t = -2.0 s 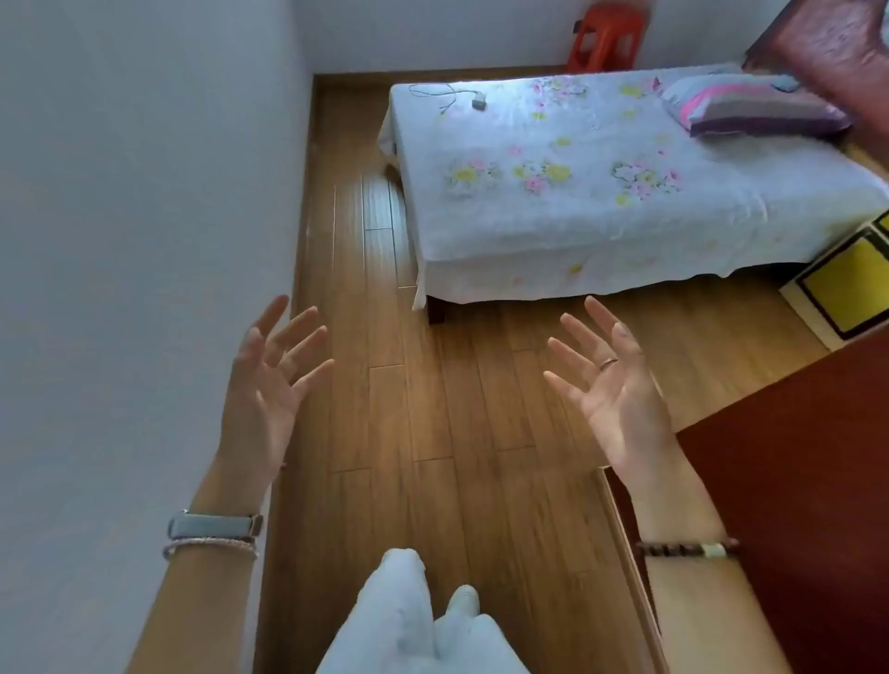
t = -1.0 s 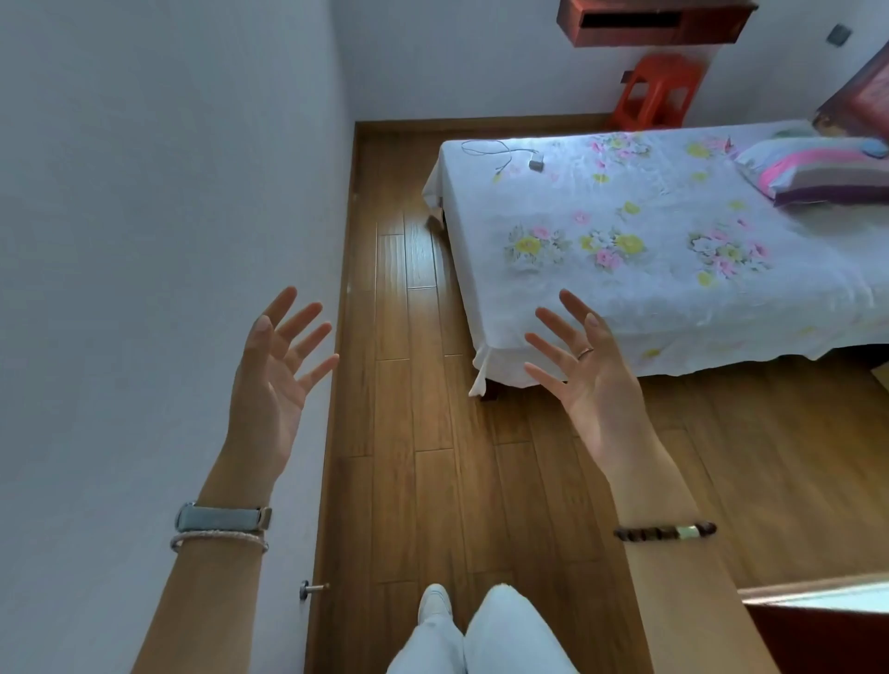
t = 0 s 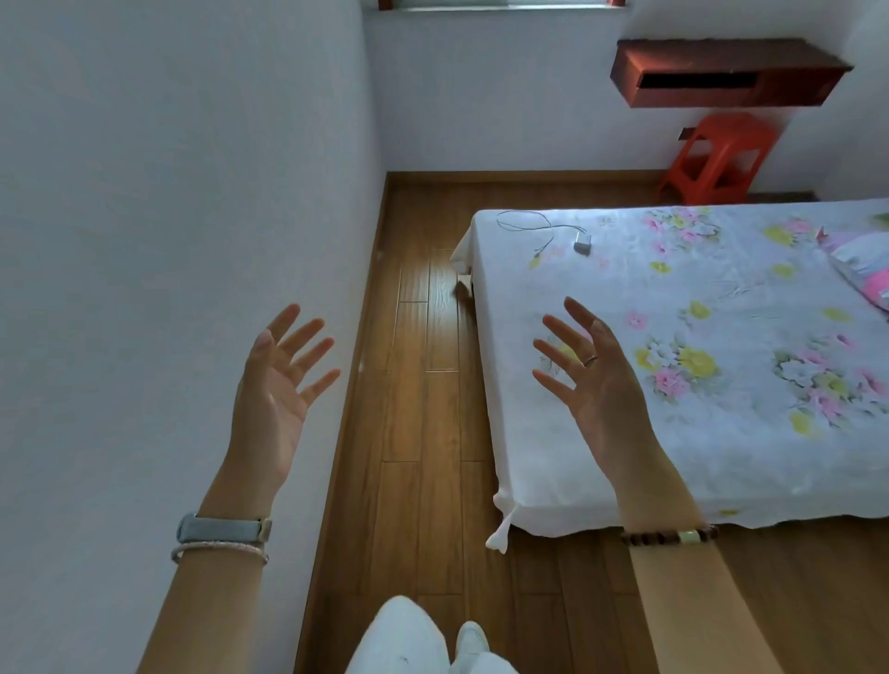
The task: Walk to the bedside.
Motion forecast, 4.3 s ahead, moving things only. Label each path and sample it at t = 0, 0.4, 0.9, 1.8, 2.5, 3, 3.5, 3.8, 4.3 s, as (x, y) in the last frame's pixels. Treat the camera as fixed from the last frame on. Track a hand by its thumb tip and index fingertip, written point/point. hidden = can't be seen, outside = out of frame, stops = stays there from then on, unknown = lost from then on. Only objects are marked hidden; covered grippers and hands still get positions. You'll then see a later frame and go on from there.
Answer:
left hand: (269, 334)/(301, 304) (295, 232)/(315, 220) (294, 134)/(314, 132) (353, 44)/(363, 47) (383, 5)/(392, 12) outside/(434, 4) outside outside outside
right hand: (592, 320)/(563, 298) (533, 230)/(513, 216) (477, 141)/(467, 136) (479, 56)/(471, 54) (479, 24)/(475, 23) (507, 21)/(504, 22) (560, 2)/(559, 2) outside outside

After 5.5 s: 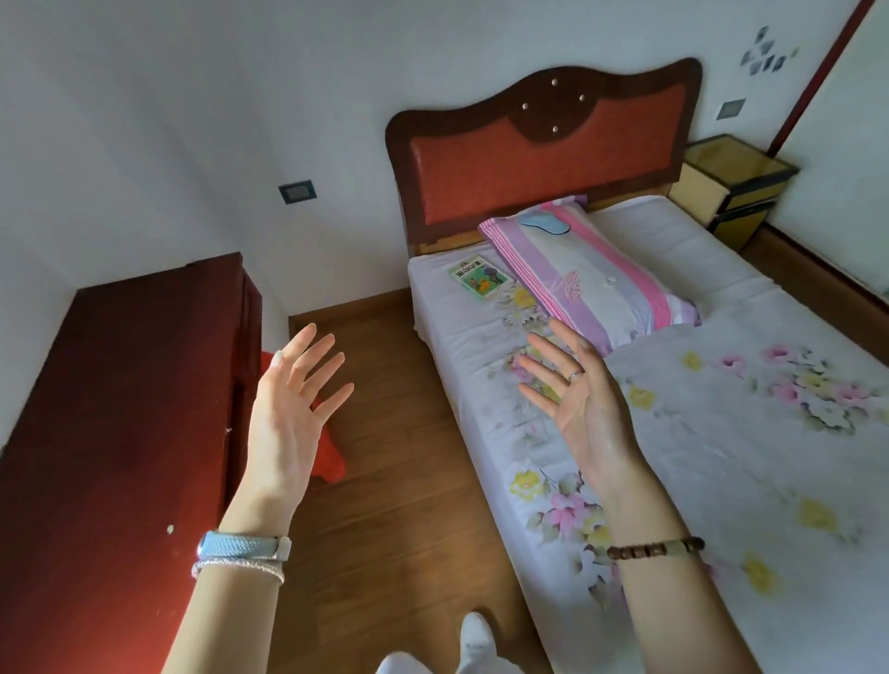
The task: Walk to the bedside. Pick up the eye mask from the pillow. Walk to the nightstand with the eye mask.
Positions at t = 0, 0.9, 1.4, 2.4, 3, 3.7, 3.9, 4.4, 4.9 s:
light blue eye mask: (545, 222) (545, 222) (545, 222) (545, 222) (542, 219) (553, 192) (561, 170) (566, 119) (561, 134)
left hand: (284, 355)/(314, 326) (338, 163)/(358, 163) (421, 137)/(434, 140) (506, 184)/(510, 187) (520, 219)/(524, 216) (528, 192)/(535, 193) (535, 166)/(546, 166) (546, 111)/(557, 115) (557, 123)/(566, 125)
right hand: (575, 339)/(546, 319) (506, 190)/(495, 175) (543, 163)/(538, 161) (573, 192)/(569, 197) (562, 223)/(562, 230) (571, 200)/(569, 198) (576, 181)/(577, 180) (576, 137)/(574, 127) (580, 145)/(569, 145)

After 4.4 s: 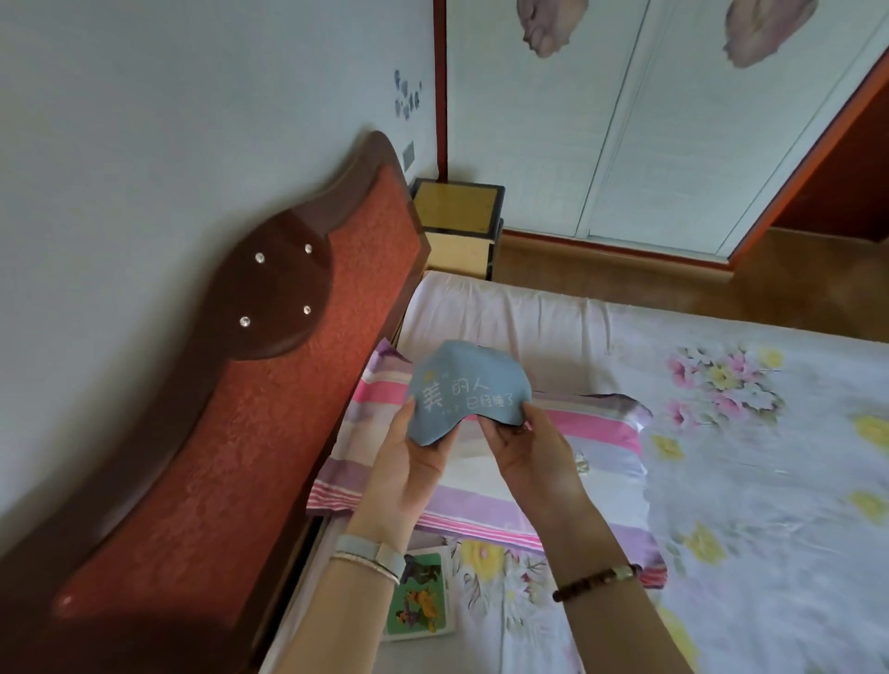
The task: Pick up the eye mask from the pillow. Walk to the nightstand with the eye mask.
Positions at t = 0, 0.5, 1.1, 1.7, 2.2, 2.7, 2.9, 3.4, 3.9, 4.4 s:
light blue eye mask: (468, 385) (570, 474) (650, 521) (668, 557) outside outside outside hidden hidden hidden
left hand: (421, 398)/(440, 384) (542, 458)/(555, 444) (644, 514)/(643, 467) (637, 533)/(630, 522) (768, 637)/(762, 627) outside outside unknown
right hand: (516, 406)/(498, 392) (624, 469)/(578, 467) (666, 506)/(643, 487) (742, 549)/(696, 536) outside/(841, 672) outside outside unknown

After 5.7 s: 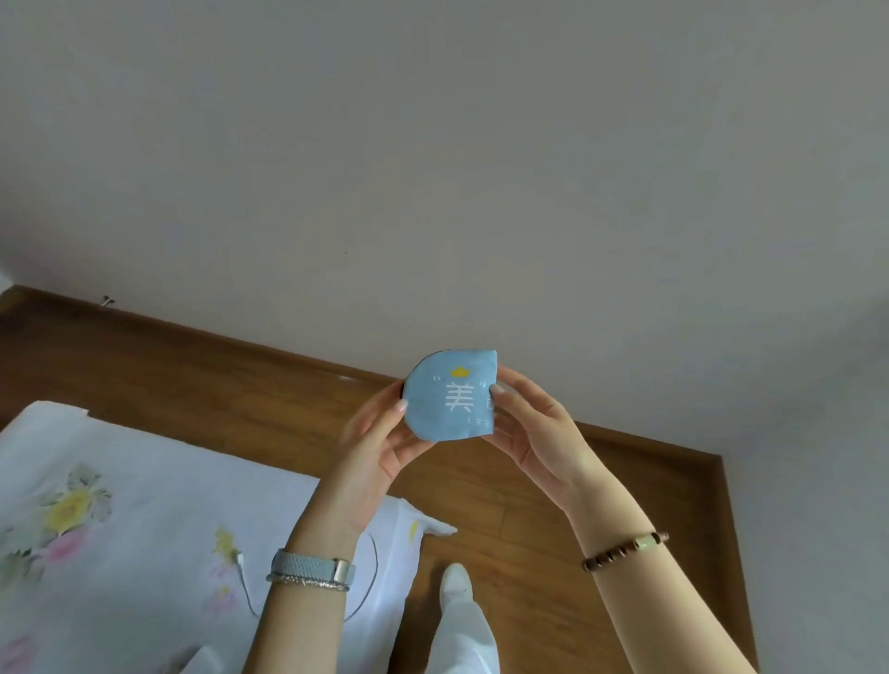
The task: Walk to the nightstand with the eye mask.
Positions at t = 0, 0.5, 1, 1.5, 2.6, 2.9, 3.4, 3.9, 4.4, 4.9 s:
light blue eye mask: (451, 395) (387, 266) (317, 211) (238, 211) outside outside outside outside outside outside
left hand: (405, 401)/(417, 379) (350, 274)/(357, 264) (294, 222)/(291, 220) (217, 222)/(210, 222) outside outside outside outside outside outside
right hand: (495, 391)/(480, 372) (419, 255)/(405, 247) (338, 193)/(326, 191) (256, 197)/(239, 191) outside outside outside outside outside outside

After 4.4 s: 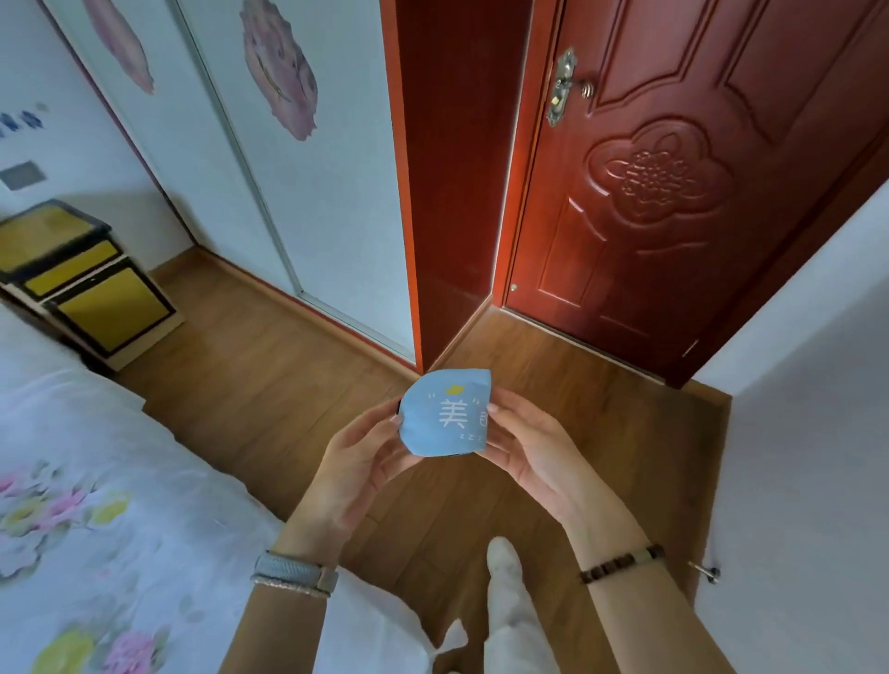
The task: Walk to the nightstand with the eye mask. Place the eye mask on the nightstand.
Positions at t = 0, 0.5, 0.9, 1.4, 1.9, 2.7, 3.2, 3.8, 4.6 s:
light blue eye mask: (446, 413) (409, 297) (332, 274) (212, 235) (126, 208) (20, 152) outside outside outside
left hand: (400, 419)/(412, 404) (374, 308)/(379, 304) (298, 289)/(302, 286) (179, 254)/(186, 244) (93, 228)/(98, 217) outside outside outside outside
right hand: (487, 410)/(479, 387) (438, 285)/(424, 280) (356, 256)/(344, 255) (235, 219)/(223, 217) (152, 194)/(137, 196) (46, 140)/(33, 143) outside outside outside

